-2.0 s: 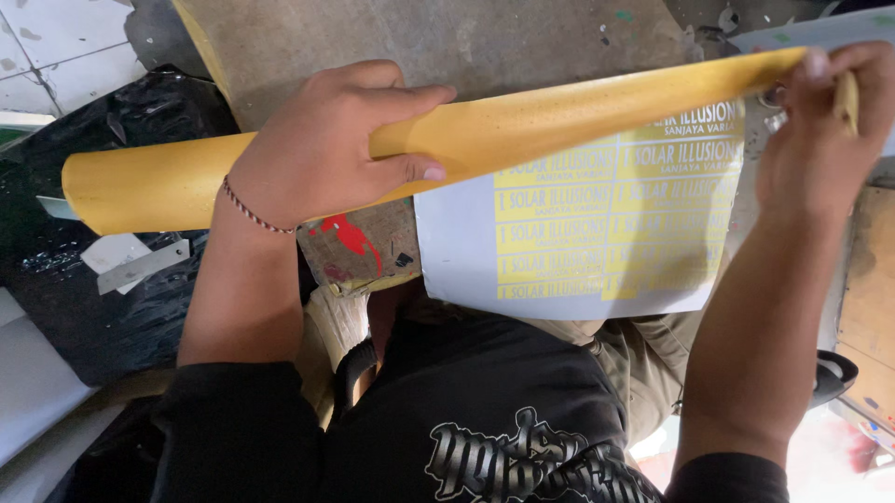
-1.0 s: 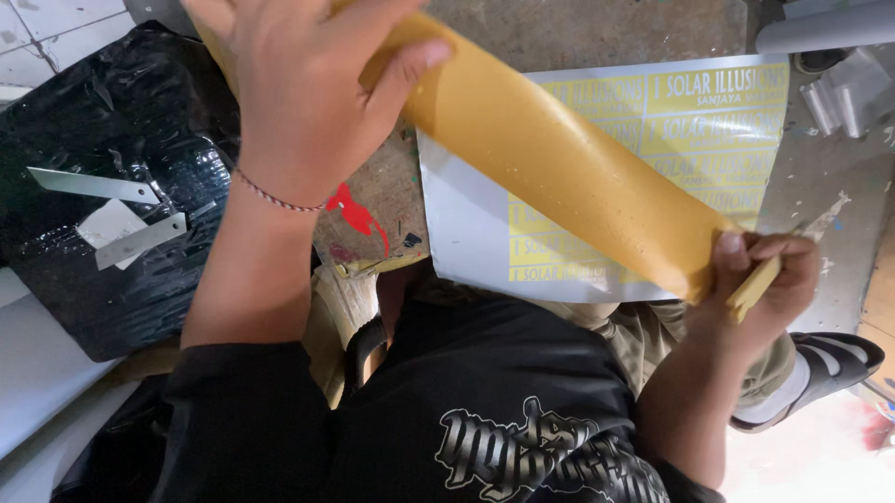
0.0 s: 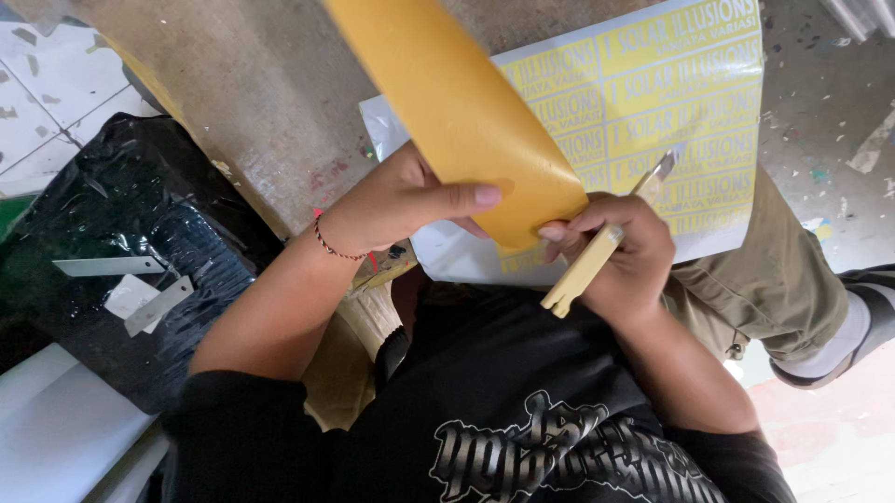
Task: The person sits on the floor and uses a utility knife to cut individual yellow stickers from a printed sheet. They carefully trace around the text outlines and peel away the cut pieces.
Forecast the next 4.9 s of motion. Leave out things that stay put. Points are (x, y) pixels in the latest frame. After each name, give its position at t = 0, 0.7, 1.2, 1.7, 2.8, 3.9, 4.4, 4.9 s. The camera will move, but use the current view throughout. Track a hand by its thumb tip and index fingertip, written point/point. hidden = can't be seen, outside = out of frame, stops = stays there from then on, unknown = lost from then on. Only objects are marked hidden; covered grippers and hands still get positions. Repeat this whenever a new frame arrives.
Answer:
long yellow vinyl strip: (413, 63) (322, 88) (169, 223) (201, 169) (165, 210) (191, 222) stops
pale yellow utility knife: (608, 238) (774, 171) (634, 79) (490, 13) (647, 207) (639, 191) (523, 136) (522, 146)
left hand: (484, 195)/(504, 174) (101, 108)/(176, 53) outside outside (400, 136)/(413, 100) (398, 127)/(397, 82) stops
right hand: (551, 228)/(581, 219) (719, 162)/(752, 155) (590, 83)/(622, 66) (473, 9)/(479, 2) (591, 220)/(595, 206) (669, 208)/(592, 136) (497, 122)/(481, 100) (470, 134)/(481, 114)

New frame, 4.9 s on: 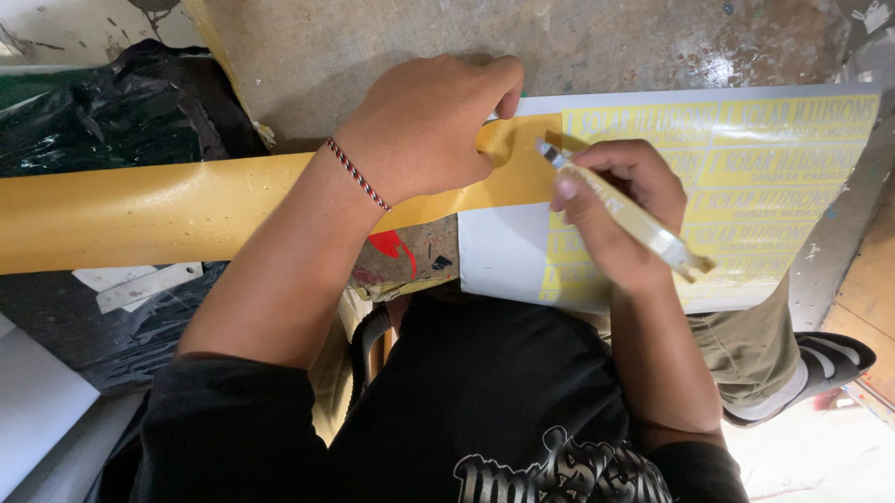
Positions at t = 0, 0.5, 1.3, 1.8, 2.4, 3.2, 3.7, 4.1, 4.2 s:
pale yellow utility knife: (622, 210) (601, 205) (602, 201) (604, 202) (603, 200) (605, 199) stops
left hand: (479, 154)/(495, 108) (478, 155)/(493, 107) (479, 153)/(494, 109) (481, 155)/(496, 108) (479, 156)/(496, 108) (485, 147)/(491, 109) (500, 147)/(497, 145) (506, 156)/(495, 151) (505, 155)/(494, 152)
right hand: (567, 183)/(583, 165) (543, 175)/(562, 164) stops

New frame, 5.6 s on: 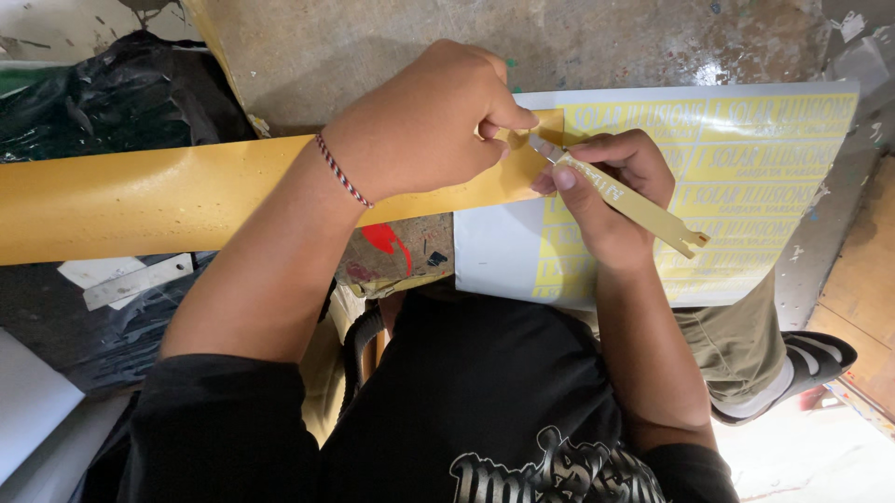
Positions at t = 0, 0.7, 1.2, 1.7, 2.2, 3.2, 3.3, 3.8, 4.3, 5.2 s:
long yellow vinyl strip: (221, 194) (223, 204) (222, 227) (232, 221) stops
pale yellow utility knife: (618, 194) (666, 242) (613, 208) (593, 204) (625, 182) (625, 170) stops
left hand: (495, 146)/(529, 131) (475, 128)/(513, 107) (494, 137)/(551, 95) (494, 151)/(555, 111) (474, 146)/(546, 107) (491, 154)/(546, 111) (491, 154)/(549, 112) (488, 155)/(549, 117) (490, 156)/(550, 119) (490, 159)/(559, 120)
right hand: (563, 169)/(582, 157) (605, 218)/(635, 194) (603, 220)/(617, 174) (574, 194)/(577, 157) (597, 185)/(599, 158) (606, 171)/(597, 147) stops

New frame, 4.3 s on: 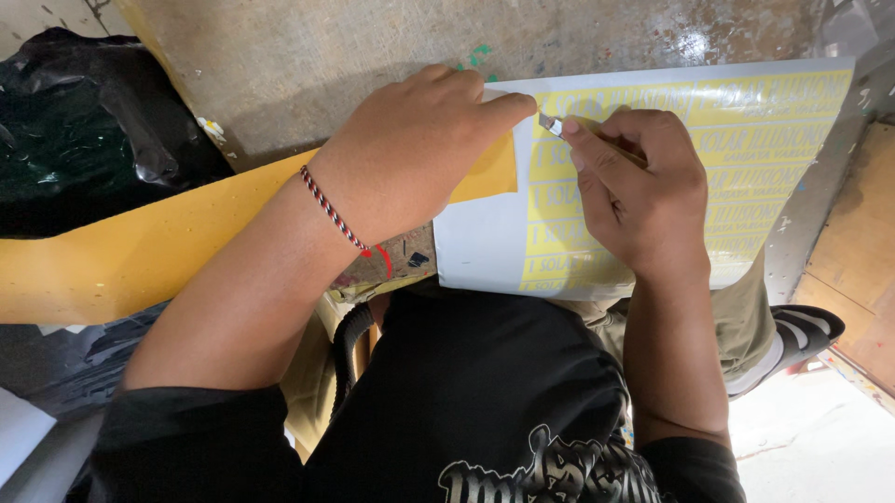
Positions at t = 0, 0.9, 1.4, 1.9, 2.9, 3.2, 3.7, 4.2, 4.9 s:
pale yellow utility knife: (607, 148) (604, 149) (606, 148) (603, 148) (604, 148) (603, 147) (605, 148) (604, 146) (642, 162)
left hand: (458, 147)/(520, 101) (458, 149)/(530, 102) (465, 144)/(536, 110) (438, 157)/(533, 94) (441, 156)/(524, 116) (441, 157)/(523, 113) (441, 152)/(533, 102) (463, 144)/(531, 102) (454, 138)/(532, 82)
right hand: (587, 154)/(573, 132) (584, 153)/(572, 131) (581, 151)/(569, 130) (584, 159)/(568, 130) (580, 153)/(568, 131) (580, 152)/(569, 130) (579, 151)/(570, 129) (582, 153)/(567, 128) (623, 157)/(622, 127)

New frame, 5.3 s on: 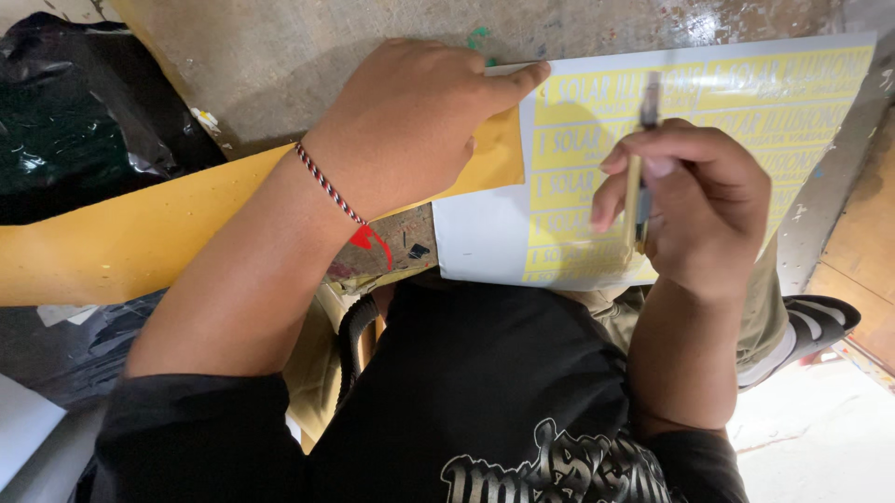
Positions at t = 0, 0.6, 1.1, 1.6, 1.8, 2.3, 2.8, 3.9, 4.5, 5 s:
pale yellow utility knife: (640, 168) (628, 179) (618, 175) (615, 174) (624, 174) (618, 174) (620, 173) (662, 161) (665, 147) (628, 163)
left hand: (463, 112)/(543, 66) (465, 118)/(540, 68) (466, 117)/(538, 69) (462, 117)/(535, 71) (463, 119)/(537, 71) (462, 117)/(537, 71) (464, 119)/(537, 70) (463, 123)/(538, 92) (478, 125)/(534, 82) (475, 129)/(542, 57)
right hand: (657, 161)/(647, 118) (590, 127)/(606, 125) (555, 95)/(573, 96) (554, 101)/(571, 106) (567, 108)/(584, 111) (569, 121)/(582, 125) (576, 121)/(590, 127) (611, 106)/(621, 114) (617, 95)/(624, 102) (584, 130)/(605, 119)

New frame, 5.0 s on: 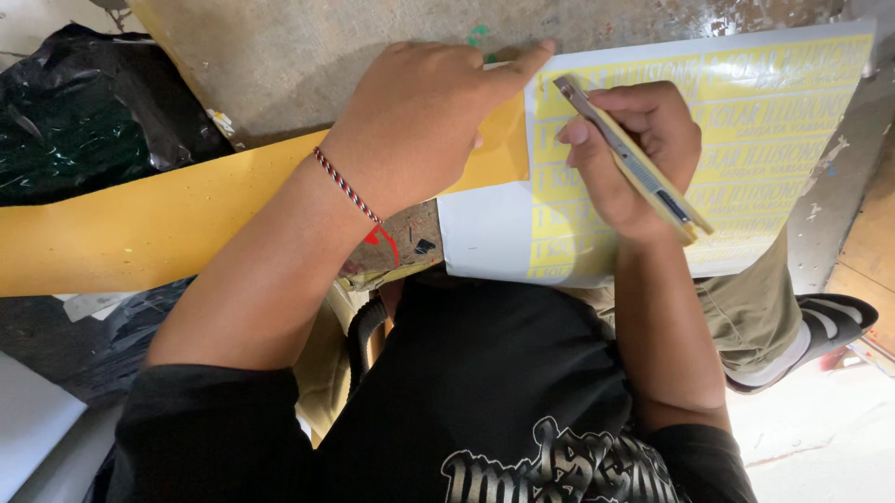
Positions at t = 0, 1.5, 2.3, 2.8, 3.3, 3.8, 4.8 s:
pale yellow utility knife: (629, 155) (624, 166) (592, 176) stops
right hand: (585, 123)/(606, 111) (556, 129)/(575, 109) (528, 139)/(552, 128) stops

